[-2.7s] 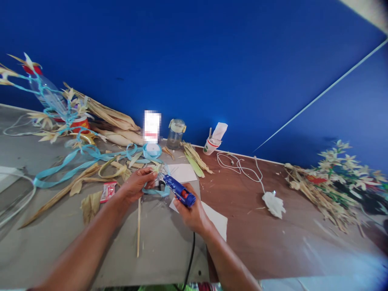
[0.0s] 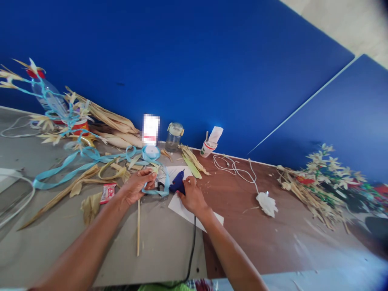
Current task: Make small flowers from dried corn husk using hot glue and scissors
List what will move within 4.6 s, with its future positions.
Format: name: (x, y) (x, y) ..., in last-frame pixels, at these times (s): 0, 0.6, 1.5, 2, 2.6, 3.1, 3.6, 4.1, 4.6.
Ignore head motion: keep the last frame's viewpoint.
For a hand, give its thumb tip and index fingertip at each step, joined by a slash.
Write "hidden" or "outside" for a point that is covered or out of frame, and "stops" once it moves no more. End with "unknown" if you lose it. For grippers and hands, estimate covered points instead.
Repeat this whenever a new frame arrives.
blue hot glue gun: (178, 184) (187, 184) stops
left hand: (158, 176)/(150, 180) (159, 174)/(155, 176) (160, 174)/(157, 176) (161, 175)/(157, 177) (164, 176)/(161, 177) stops
right hand: (180, 192)/(181, 185) (161, 181)/(159, 174) (168, 178)/(162, 173) (169, 177)/(163, 174) (162, 178)/(162, 182) (166, 176)/(166, 179) (168, 176)/(166, 178) stops

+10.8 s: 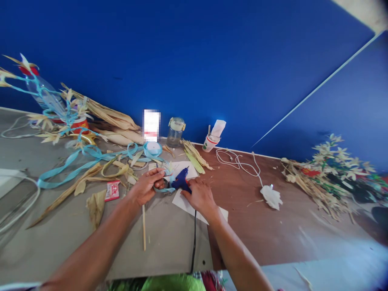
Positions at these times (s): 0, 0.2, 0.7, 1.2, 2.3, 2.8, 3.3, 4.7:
blue hot glue gun: (181, 182) (181, 181) (183, 180) (201, 176) (184, 188) (186, 189) (184, 188) (183, 190)
right hand: (183, 191)/(188, 184) (185, 192)/(189, 184) (188, 190)/(189, 180) (193, 188)/(193, 180) (181, 198)/(182, 195) (181, 199)/(182, 193) (181, 197)/(182, 196) (180, 198)/(181, 199)

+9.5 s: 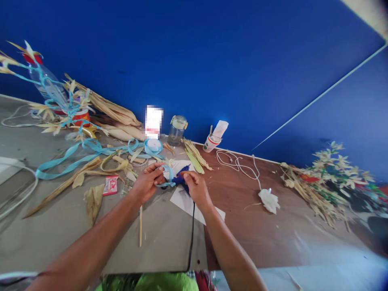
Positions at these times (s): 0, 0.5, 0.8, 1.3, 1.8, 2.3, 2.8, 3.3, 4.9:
left hand: (165, 168)/(164, 167) (167, 169)/(166, 167) (167, 169)/(166, 168) (168, 170)/(165, 170) (171, 171)/(170, 168) (172, 170)/(168, 173) (172, 171)/(167, 175) (173, 172)/(169, 174) (172, 177)/(176, 176)
right hand: (184, 175)/(179, 176) (170, 173)/(168, 176) (169, 174)/(170, 176) (172, 173)/(172, 176) (176, 171)/(173, 175) (175, 172)/(172, 176) (172, 173)/(172, 178) (176, 170)/(171, 171) (176, 172)/(177, 172)

